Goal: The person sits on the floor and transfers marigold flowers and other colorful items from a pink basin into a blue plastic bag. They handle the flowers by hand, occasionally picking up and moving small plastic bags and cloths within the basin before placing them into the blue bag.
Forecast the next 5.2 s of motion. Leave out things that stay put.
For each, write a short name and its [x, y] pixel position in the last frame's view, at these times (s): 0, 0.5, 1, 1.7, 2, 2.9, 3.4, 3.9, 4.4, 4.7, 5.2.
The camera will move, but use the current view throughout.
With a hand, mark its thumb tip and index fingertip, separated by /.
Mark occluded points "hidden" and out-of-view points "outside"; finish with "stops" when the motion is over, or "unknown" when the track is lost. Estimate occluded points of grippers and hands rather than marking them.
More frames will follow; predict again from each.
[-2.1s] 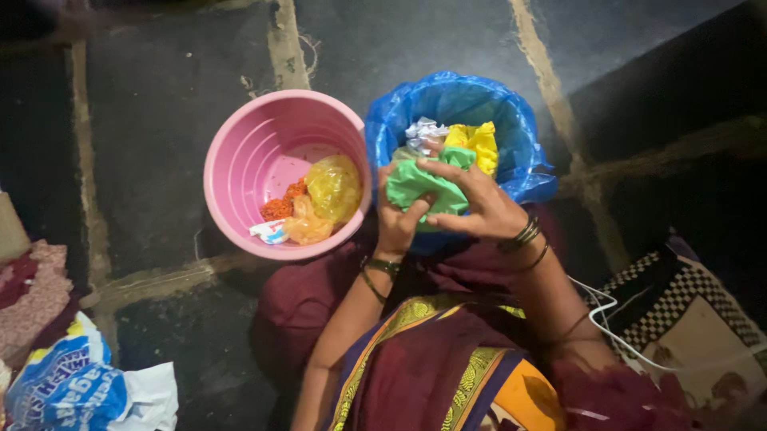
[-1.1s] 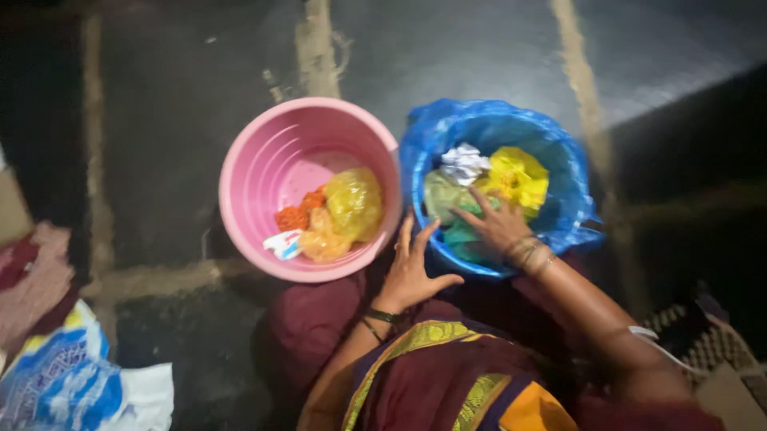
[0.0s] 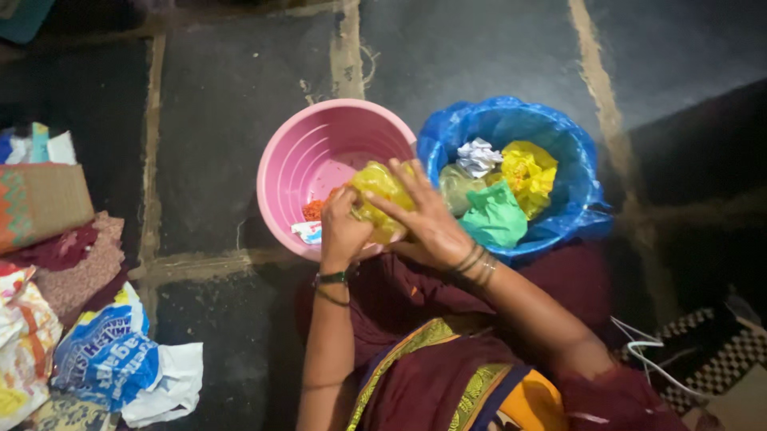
translucent yellow plastic bag: [379, 195] [413, 191] [464, 142] [444, 190] [440, 177] stops
light orange plastic bag: [340, 224] [340, 224] [340, 224] [351, 227] [351, 196] [442, 170] [479, 144] [477, 143] [477, 138] [477, 139] [472, 149]
bunch of orange marigold flowers: [315, 210] [315, 210] [315, 210] [315, 210] [315, 210] [315, 210] [315, 210] [335, 205] [334, 208] [331, 211] [336, 167]
left hand: [367, 211]/[360, 202] [402, 185]/[402, 165] [443, 181]/[422, 140] [348, 233]/[343, 220] [338, 210]/[329, 200] [381, 217]/[368, 196] [334, 217]/[321, 210] [365, 191]/[350, 169] [368, 216]/[357, 191] [354, 208]/[355, 194] [337, 174]/[320, 139]
right hand: [394, 235]/[372, 194] [421, 223]/[423, 173] [484, 162]/[464, 136] [459, 205]/[436, 182] [452, 200]/[429, 171] [454, 185]/[435, 163] [493, 172]/[478, 141] [505, 168]/[492, 134] [496, 170]/[490, 145] [492, 170]/[488, 147] [493, 148]/[494, 127]

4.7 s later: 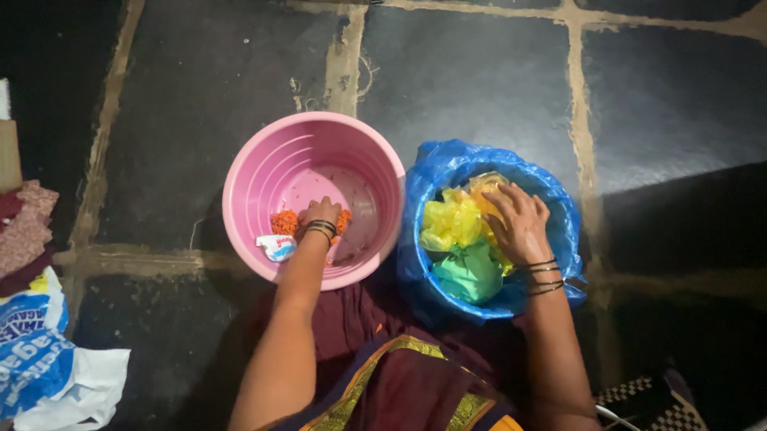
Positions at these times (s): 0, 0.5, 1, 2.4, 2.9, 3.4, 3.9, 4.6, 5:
light orange plastic bag: [485, 194] [499, 221] stops
bunch of orange marigold flowers: [312, 221] [327, 197] [307, 273] [502, 253] [468, 268] [522, 267] stops
small white and blue wrapper: [276, 247] [276, 247] [276, 247] [276, 247] [276, 247] [310, 246] [325, 244] [488, 239] [489, 263]
left hand: [335, 220]/[338, 205] [328, 190]/[316, 151] [328, 198]/[319, 141] [463, 277]/[491, 218] [330, 264]/[322, 247] [299, 229]/[302, 215] [311, 230]/[310, 227] [457, 260]/[460, 239] [432, 243]/[396, 213]
right hand: [487, 219]/[487, 194] [495, 202]/[502, 182] [349, 249]/[376, 180] [483, 232]/[502, 185] [471, 258]/[489, 232] [334, 311]/[325, 305] [342, 299]/[344, 296] [487, 261]/[496, 258] [542, 241]/[583, 221]

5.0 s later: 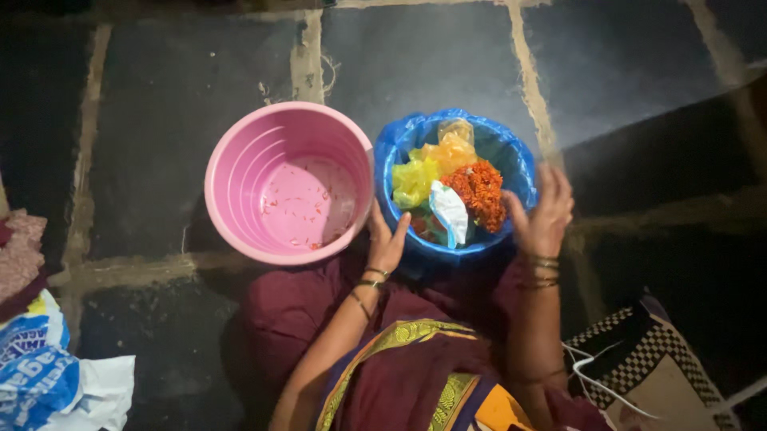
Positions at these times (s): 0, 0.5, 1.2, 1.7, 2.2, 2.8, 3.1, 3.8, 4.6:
translucent yellow plastic bag: [415, 181] [415, 181] [415, 181] [415, 181] [415, 181] [415, 181] [415, 181] [430, 141] [430, 150]
light orange plastic bag: [453, 147] [453, 147] [453, 147] [453, 147] [453, 147] [453, 147] [453, 147] [487, 109] [476, 120]
bunch of orange marigold flowers: [477, 193] [477, 193] [477, 193] [477, 193] [477, 193] [477, 193] [477, 193] [504, 173] [491, 165]
small white and blue wrapper: [448, 212] [448, 212] [448, 212] [448, 212] [448, 212] [448, 212] [448, 212] [464, 186] [468, 177]
large blue plastic bag: [457, 188] [460, 178] [462, 180] [459, 187] [460, 187] [466, 183] [464, 182] [481, 156] [456, 178]
left hand: [409, 217]/[372, 195] [400, 163]/[392, 172] [396, 147]/[391, 152] [395, 160]/[388, 169] [385, 163]/[385, 158] [390, 179]/[388, 165] [392, 161]/[390, 158] [384, 111]/[384, 106] [369, 137]/[365, 134]
right hand: [506, 195]/[539, 170] [544, 160]/[549, 166] [539, 150]/[544, 147] [533, 151]/[541, 146] [534, 159]/[538, 151] [542, 164]/[547, 157] [539, 160]/[547, 158] [597, 85]/[600, 90] [524, 172]/[548, 159]

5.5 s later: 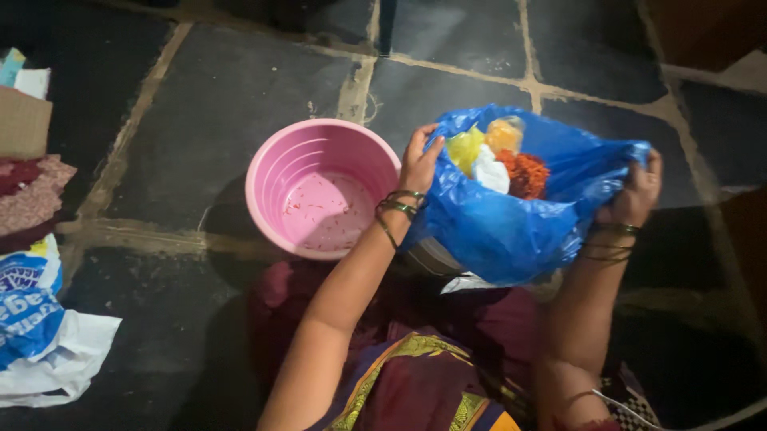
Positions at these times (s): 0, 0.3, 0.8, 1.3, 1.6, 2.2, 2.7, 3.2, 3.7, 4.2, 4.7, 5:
crumpled green bag: hidden hidden hidden [395, 183] [388, 187] [373, 201] hidden hidden hidden hidden hidden hidden
translucent yellow plastic bag: [466, 147] [453, 128] [388, 154] [386, 164] [383, 174] hidden hidden hidden hidden hidden hidden hidden
light orange plastic bag: [505, 134] [509, 101] [419, 118] [352, 143] [324, 178] [324, 178] [324, 178] [324, 178] [324, 178] hidden hidden hidden
bunch of orange marigold flowers: [524, 174] [534, 147] [449, 160] [347, 192] [324, 215] [324, 215] [324, 215] [324, 215] hidden hidden hidden hidden
small white and blue wrapper: [489, 171] [493, 151] [407, 184] [361, 210] [354, 212] hidden hidden hidden hidden hidden hidden hidden
large blue plastic bag: [521, 195] [530, 162] [461, 179] [445, 185] [447, 184] [448, 189] [454, 196] [447, 198] [418, 188] [382, 177] [334, 164] [334, 170]
left hand: [441, 139]/[439, 128] [411, 130]/[409, 114] [341, 189]/[340, 179] [327, 217]/[353, 205] [331, 219]/[323, 210] [397, 239]/[372, 214] [380, 214]/[362, 190] [379, 208]/[374, 193] [344, 207]/[323, 180] [318, 216]/[274, 197] [311, 213]/[268, 201] [305, 219]/[275, 203]
right hand: [633, 155]/[640, 146] [670, 116]/[671, 111] [533, 89]/[533, 84] [437, 100]/[432, 89] [422, 111]/[417, 103] [382, 171]/[371, 150] [370, 215]/[370, 206] [521, 226]/[531, 191] [496, 174]/[504, 165] [387, 105]/[392, 94] [398, 140]/[415, 86] [394, 109]/[398, 101]

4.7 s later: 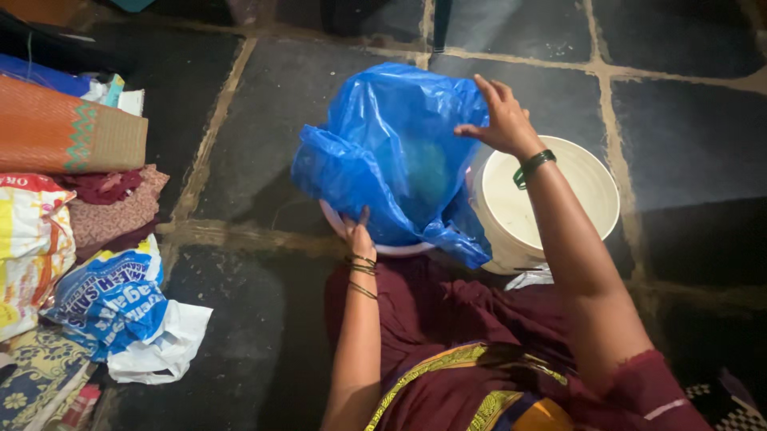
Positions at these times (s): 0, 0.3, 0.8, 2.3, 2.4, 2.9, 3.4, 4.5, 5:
large blue plastic bag: [393, 162] [393, 167] [409, 155] [491, 137] [502, 141] [531, 181] [560, 212] [567, 221] [551, 227]
left hand: [370, 209]/[331, 198] [364, 214]/[338, 200] [358, 217]/[346, 197] [340, 112]/[366, 86] [371, 102]/[382, 68] [628, 94]/[585, 49] [615, 191]/[609, 143] [430, 147]/[427, 137] [465, 197]/[464, 194]
right hand: [457, 136]/[476, 80] [453, 104]/[457, 96] [467, 80]/[467, 71] [688, 121]/[691, 115] [680, 150]/[690, 140] [564, 211]/[570, 193] [671, 255]/[655, 238] [670, 266]/[701, 248] [699, 241]/[721, 231]

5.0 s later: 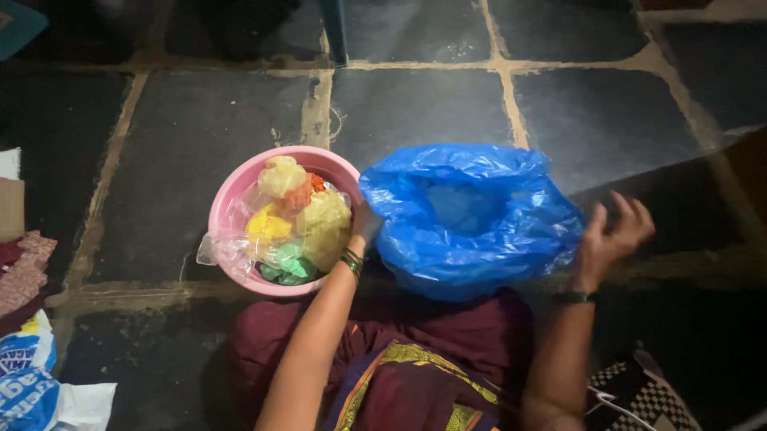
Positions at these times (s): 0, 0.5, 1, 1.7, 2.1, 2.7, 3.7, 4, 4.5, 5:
large blue plastic bag: [467, 219] [460, 214] [466, 224] [471, 235] [449, 224] [445, 228] [467, 219] [457, 202] [449, 226] [451, 217]
left hand: [385, 201]/[385, 198] [385, 189]/[401, 193] [395, 185]/[395, 191] [397, 257]/[384, 246] [400, 282]/[371, 248] [376, 305]/[368, 294] [445, 298]/[445, 292] [441, 288]/[400, 246] [432, 289]/[380, 247] [418, 293]/[388, 253]
right hand: [593, 212]/[608, 200] [497, 158]/[501, 146] [516, 163]/[512, 165] [548, 234]/[543, 224] [513, 244]/[522, 227] [438, 245]/[440, 202] [426, 254]/[426, 243] [462, 192]/[461, 178] [503, 204]/[515, 200] [442, 294]/[432, 234]

